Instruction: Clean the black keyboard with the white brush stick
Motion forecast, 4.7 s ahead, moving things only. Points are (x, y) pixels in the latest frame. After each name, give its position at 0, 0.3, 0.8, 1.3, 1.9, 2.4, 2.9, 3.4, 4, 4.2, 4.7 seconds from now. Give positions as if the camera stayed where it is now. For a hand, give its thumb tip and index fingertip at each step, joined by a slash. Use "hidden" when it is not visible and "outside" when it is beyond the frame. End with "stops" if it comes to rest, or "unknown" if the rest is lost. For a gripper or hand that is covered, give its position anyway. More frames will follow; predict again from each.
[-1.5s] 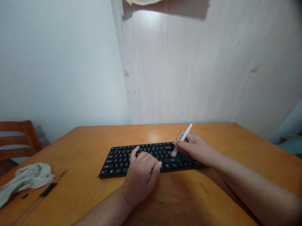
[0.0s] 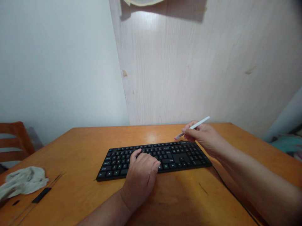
white-handled cleaning brush: (193, 127) (193, 124) (203, 146) (200, 150) (200, 151) (198, 151) (200, 151) (201, 151) (199, 150) (202, 151) (204, 147)
right hand: (182, 130)/(186, 132) (183, 127)/(185, 129) (194, 147)/(192, 149) (192, 150)/(191, 153) (191, 151)/(190, 151) (190, 152)/(189, 152) (191, 152)/(192, 154) (191, 151)/(192, 154) (191, 151)/(189, 151) (192, 150)/(191, 153) (194, 149)/(194, 152)

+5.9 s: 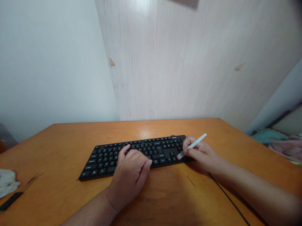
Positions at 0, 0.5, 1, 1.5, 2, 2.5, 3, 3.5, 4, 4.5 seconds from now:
white-handled cleaning brush: (192, 146) (192, 146) (188, 147) (189, 146) (191, 146) (189, 150) (188, 154) stops
left hand: (148, 164)/(148, 169) (148, 164)/(148, 169) (148, 164)/(147, 169) (148, 164)/(148, 169) (148, 164)/(148, 168) (149, 164)/(148, 169) (148, 163)/(149, 159) (140, 161)/(145, 151) (152, 167)/(141, 174) (151, 163)/(146, 152)
right hand: (187, 151)/(187, 152) (186, 150)/(186, 151) (180, 149)/(181, 151) (180, 148)/(181, 151) (182, 149)/(182, 152) (182, 152)/(182, 156) (179, 156)/(179, 160) stops

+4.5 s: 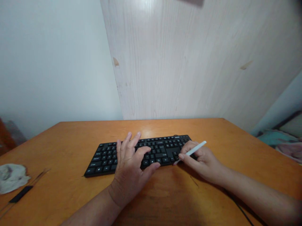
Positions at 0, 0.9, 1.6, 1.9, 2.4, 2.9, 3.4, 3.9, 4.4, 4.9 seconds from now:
white-handled cleaning brush: (190, 153) (192, 147) (193, 148) (192, 146) (192, 150) (193, 146) (191, 154) (193, 151) (194, 150) (200, 136)
left hand: (154, 161)/(149, 151) (143, 159)/(140, 168) (147, 160)/(142, 170) (148, 159)/(139, 170) (147, 167)/(138, 177) (156, 171)/(140, 136) (156, 167)/(144, 139) (157, 166)/(152, 153) (152, 162)/(148, 141) (151, 164)/(156, 154)
right hand: (181, 156)/(182, 160) (183, 149)/(183, 152) (183, 150)/(185, 154) (183, 148)/(183, 151) (183, 152)/(185, 158) (183, 148)/(183, 151) (182, 156)/(182, 159) (185, 154)/(186, 159) (187, 152)/(187, 157) (192, 136)/(189, 140)

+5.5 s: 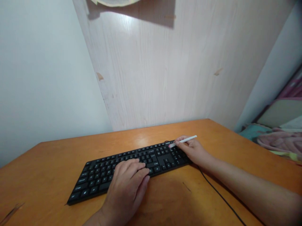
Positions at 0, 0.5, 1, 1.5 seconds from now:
white-handled cleaning brush: (183, 141) (185, 140) (180, 148) (177, 174)
left hand: (144, 179)/(149, 173) (144, 179)/(149, 173) (146, 179)/(150, 165) (156, 187)/(161, 182)
right hand: (177, 142)/(176, 145) (177, 142)/(175, 146) (173, 152)/(172, 151) (164, 184)/(163, 183)

